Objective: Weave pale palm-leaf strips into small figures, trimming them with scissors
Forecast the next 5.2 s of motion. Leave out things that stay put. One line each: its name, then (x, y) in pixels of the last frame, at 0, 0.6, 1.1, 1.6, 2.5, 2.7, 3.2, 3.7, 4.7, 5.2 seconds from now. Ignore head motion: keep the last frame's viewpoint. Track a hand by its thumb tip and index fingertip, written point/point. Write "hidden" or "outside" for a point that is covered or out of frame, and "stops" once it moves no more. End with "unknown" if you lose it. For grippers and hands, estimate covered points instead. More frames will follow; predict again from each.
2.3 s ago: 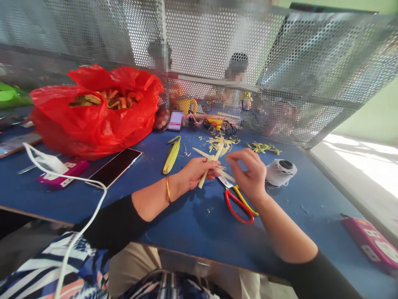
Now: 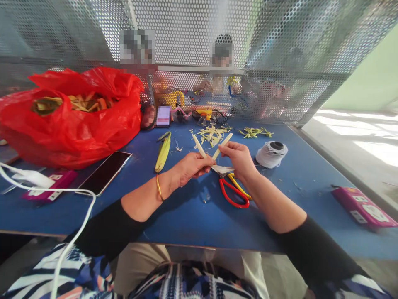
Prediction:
pale woven palm-leaf strips: (211, 162) (211, 166) (211, 163) (208, 148) (203, 150) (203, 151) (211, 161) (211, 167) (212, 159) (203, 144)
left hand: (216, 163)/(214, 168) (222, 169)/(215, 179) (215, 157)/(219, 168) (213, 151)/(217, 149) (209, 153)/(208, 152) (208, 152)/(209, 151) (218, 158)/(217, 166) (221, 171)/(219, 176) (217, 157)/(219, 166) (209, 145)/(211, 145)
right hand: (216, 146)/(224, 155) (208, 156)/(212, 161) (220, 143)/(219, 147) (202, 160)/(205, 169) (211, 158)/(216, 167) (210, 156)/(217, 167) (213, 149)/(219, 158) (205, 157)/(208, 163) (212, 149)/(215, 157) (221, 140)/(220, 146)

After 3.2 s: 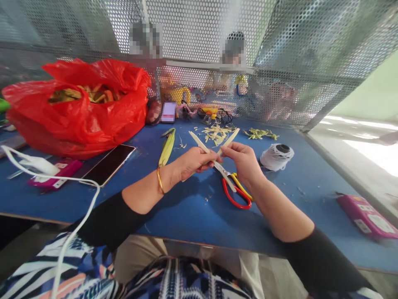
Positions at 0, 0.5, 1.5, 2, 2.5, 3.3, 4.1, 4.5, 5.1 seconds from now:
pale woven palm-leaf strips: (215, 159) (215, 165) (216, 157) (208, 141) (208, 149) (207, 156) (207, 151) (208, 149) (214, 159)
left hand: (223, 156)/(221, 165) (225, 170)/(223, 175) (222, 156)/(223, 165) (214, 142)/(216, 143) (215, 153)/(216, 150) (214, 155)/(214, 158) (212, 154)/(211, 154) (205, 152)/(210, 150) (219, 170)/(218, 173)
right hand: (218, 147)/(223, 156) (210, 155)/(213, 161) (217, 147)/(219, 156) (228, 139)/(226, 145) (209, 161)/(209, 173) (221, 149)/(222, 156) (207, 159)/(212, 172) (215, 158)/(217, 168) (214, 158)/(213, 154)

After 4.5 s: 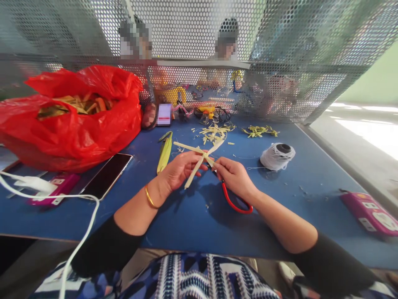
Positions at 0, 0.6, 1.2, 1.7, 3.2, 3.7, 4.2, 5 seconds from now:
pale woven palm-leaf strips: (205, 155) (211, 167) (201, 162) (204, 161) (198, 159) (210, 166) (203, 161) (203, 160)
left hand: (203, 159)/(207, 156) (217, 178)/(217, 180) (204, 158)/(208, 159) (207, 164)/(212, 156) (205, 161)/(203, 155) (219, 171)/(216, 169) (212, 163)/(207, 164) (209, 161)/(207, 158)
right hand: (213, 165)/(216, 175) (212, 166)/(211, 161) (210, 174)/(208, 178) (209, 172)/(206, 171) (212, 166)/(212, 164) (217, 163)/(214, 167) (214, 163)/(216, 160) (217, 158)/(215, 160)

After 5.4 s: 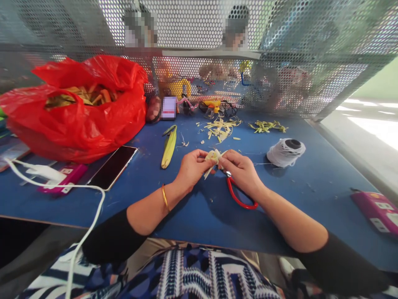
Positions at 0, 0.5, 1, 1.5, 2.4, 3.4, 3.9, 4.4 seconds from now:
pale woven palm-leaf strips: (213, 157) (215, 159) (222, 172) (223, 176) (212, 158) (209, 161) (215, 170) (217, 174)
left hand: (219, 161)/(212, 159) (222, 163)/(215, 162) (224, 176)/(225, 179) (234, 181)/(225, 188) (223, 164)/(221, 162) (218, 163)/(217, 161) (226, 165)/(224, 173) (227, 168)/(227, 179)
right hand: (219, 159)/(220, 170) (217, 161)/(221, 172) (218, 157)/(224, 164) (222, 152)/(227, 160) (208, 177)/(208, 181) (222, 163)/(227, 169) (217, 157)/(222, 165) (227, 150)/(228, 148)

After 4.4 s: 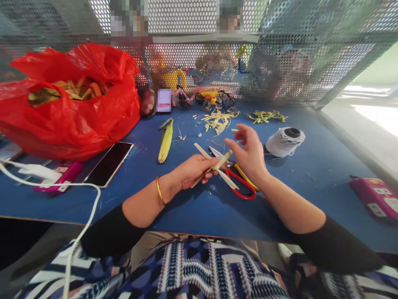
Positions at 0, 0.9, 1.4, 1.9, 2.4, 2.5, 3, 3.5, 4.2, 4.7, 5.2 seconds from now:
pale woven palm-leaf strips: (215, 166) (210, 148) (210, 147) (208, 145) (207, 147) (209, 148) (215, 156) (215, 161) (215, 151) (209, 147) (207, 146)
left hand: (225, 160)/(225, 171) (212, 147)/(217, 147) (218, 148)/(213, 144) (213, 145)/(212, 146) (213, 146)/(212, 145) (213, 148)/(214, 146) (222, 158)/(218, 164) (220, 157)/(222, 165) (214, 151)/(222, 153) (216, 152)/(218, 147) (209, 144)/(213, 144)
right hand: (224, 142)/(226, 139) (220, 149)/(219, 156) (210, 162)/(214, 173) (216, 151)/(217, 156) (215, 149)/(220, 164) (220, 140)/(222, 156) (220, 145)/(223, 152) (222, 143)/(220, 145) (231, 140)/(225, 139) (207, 172)/(208, 175) (214, 154)/(216, 160)

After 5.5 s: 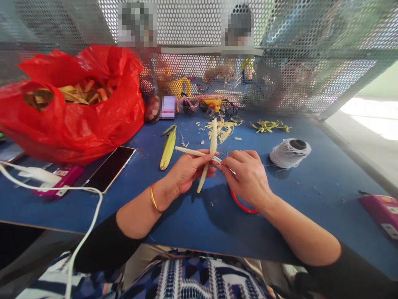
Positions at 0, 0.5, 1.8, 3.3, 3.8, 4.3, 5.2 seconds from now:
pale woven palm-leaf strips: (211, 157) (212, 157) (216, 156) (216, 169) (214, 159) (214, 160) (210, 160)
left hand: (214, 156)/(218, 156) (216, 154)/(218, 158) (219, 163)/(225, 157) (222, 168)/(223, 173) (218, 161)/(222, 156) (219, 166)/(222, 157) (219, 163)/(218, 156)
right hand: (219, 164)/(221, 173) (220, 165)/(221, 171) (230, 153)/(231, 157) (224, 165)/(226, 170) (218, 170)/(215, 174) (222, 167)/(217, 172) (221, 168)/(212, 171)

